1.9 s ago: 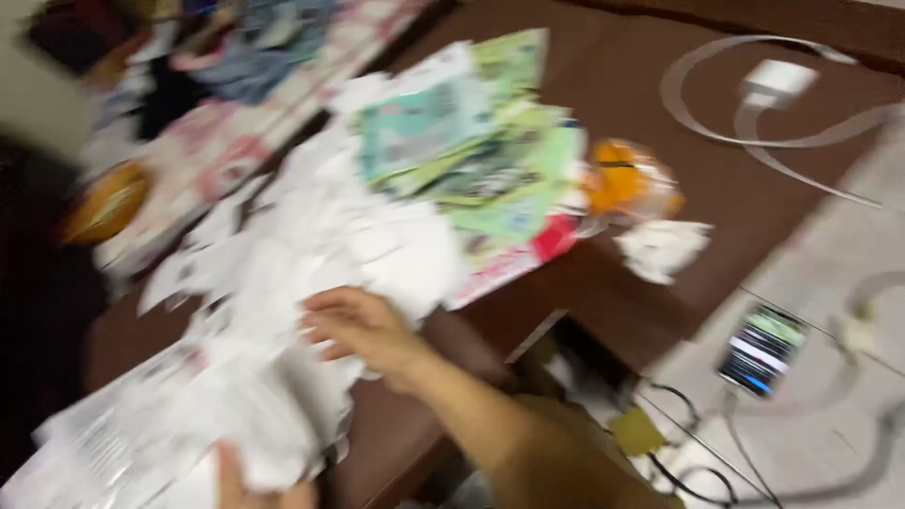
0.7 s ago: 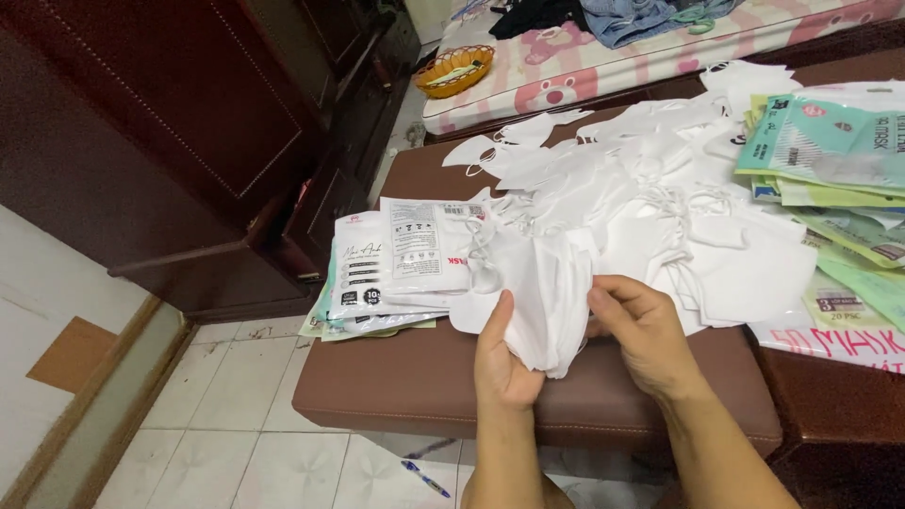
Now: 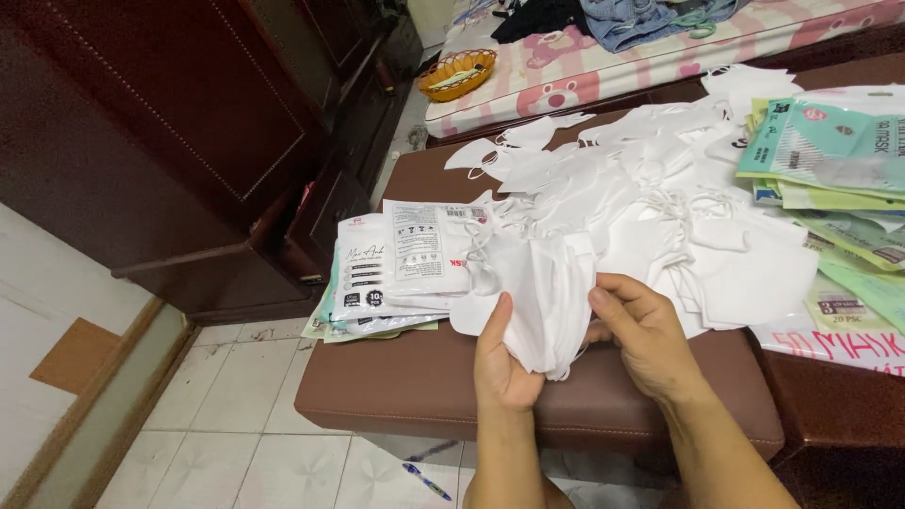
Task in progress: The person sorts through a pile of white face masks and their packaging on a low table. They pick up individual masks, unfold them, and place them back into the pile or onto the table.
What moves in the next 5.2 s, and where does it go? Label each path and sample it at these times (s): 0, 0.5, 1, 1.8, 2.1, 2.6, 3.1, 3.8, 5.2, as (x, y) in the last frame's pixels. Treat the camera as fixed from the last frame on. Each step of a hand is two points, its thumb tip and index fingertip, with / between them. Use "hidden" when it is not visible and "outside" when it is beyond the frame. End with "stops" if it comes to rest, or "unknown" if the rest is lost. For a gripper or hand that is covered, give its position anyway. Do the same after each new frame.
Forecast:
right hand: (593, 293)/(577, 280) (585, 298)/(590, 269) (586, 309)/(581, 287) (587, 304)/(590, 264) (580, 307)/(575, 288) (577, 314)/(573, 291) (579, 316)/(584, 272) (588, 301)/(578, 288) (578, 307)/(590, 257)

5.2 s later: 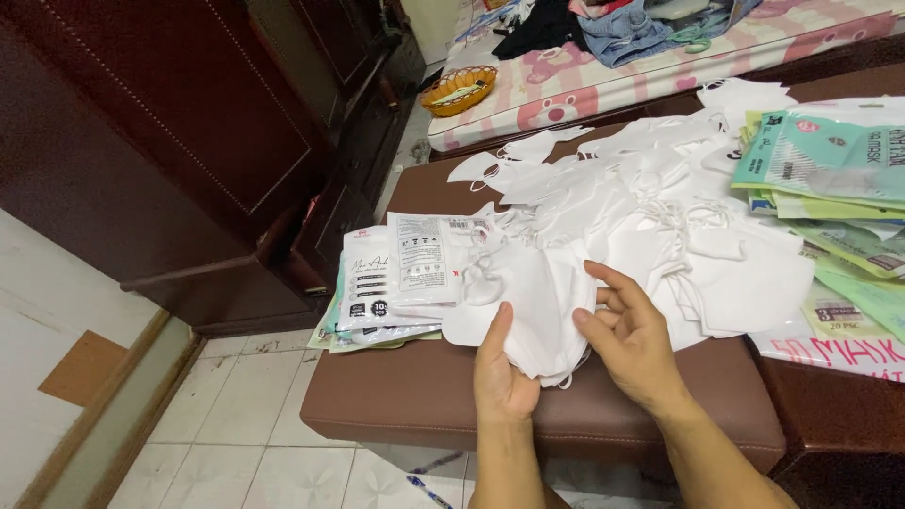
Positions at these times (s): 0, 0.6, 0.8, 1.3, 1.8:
stack of white face masks: (544, 311) (551, 311) (553, 309) (675, 238) (671, 231)
single white face mask: hidden (473, 320) (476, 320) (554, 314) (557, 324)
left hand: (508, 300)/(518, 290) (516, 305)/(511, 288) (522, 307)/(506, 284) (526, 312)/(521, 293) (528, 316)/(507, 297)
right hand: (578, 315)/(589, 266) (558, 340)/(596, 253) (559, 336)/(609, 250) (669, 274)/(756, 236) (680, 272)/(709, 219)

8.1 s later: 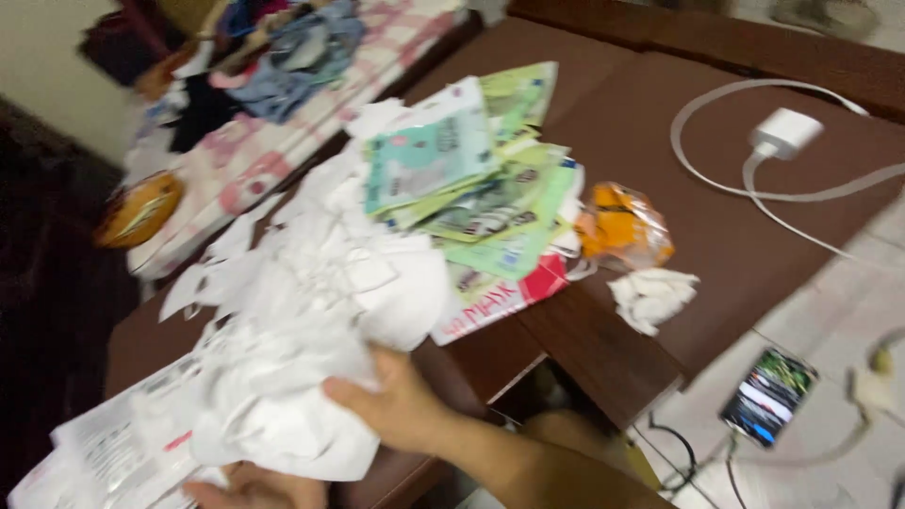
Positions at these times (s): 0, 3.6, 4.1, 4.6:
stack of white face masks: (290, 403) (363, 358) (350, 371) (373, 387)
light green mask package with white header: hidden (483, 286) (470, 280) (457, 273)
right hand: (329, 383)/(326, 355) (406, 356)/(366, 331) (400, 371)/(378, 330) (394, 418)/(350, 389)

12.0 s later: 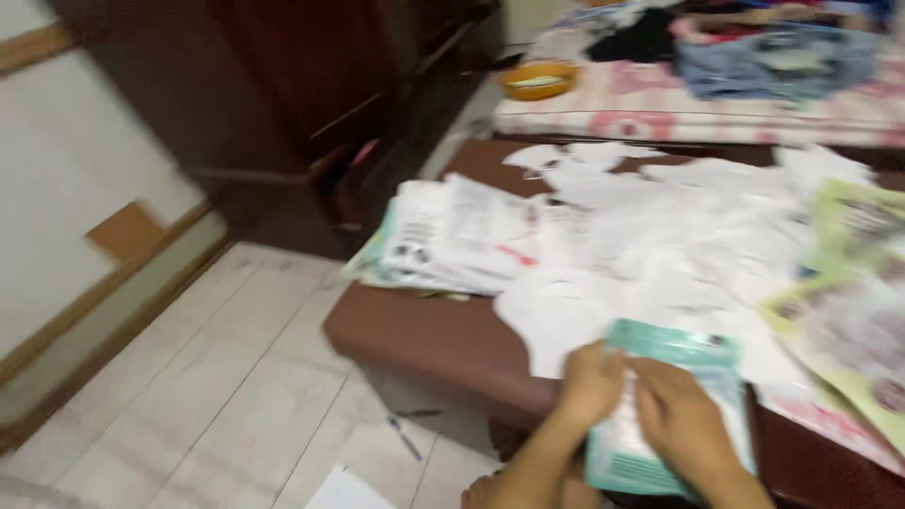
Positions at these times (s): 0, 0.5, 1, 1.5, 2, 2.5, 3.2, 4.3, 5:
teal mask package: (670, 410) (679, 395) (683, 402) (683, 412) (696, 400) (506, 220) (532, 253) (525, 256) (483, 243)
left hand: (619, 355)/(622, 368) (631, 346)/(630, 360) (635, 346)/(638, 359) (632, 352)/(643, 349) (658, 389)/(649, 365) (493, 221)/(452, 207) (601, 263)/(606, 260) (375, 303)/(365, 297) (403, 294)/(394, 279)
right hand: (642, 396)/(632, 368) (698, 383)/(694, 364) (685, 389)/(682, 361) (726, 400)/(771, 359) (731, 395)/(751, 373) (721, 399)/(722, 372) (634, 355)/(652, 327) (546, 334)/(551, 285) (525, 304)/(502, 254)

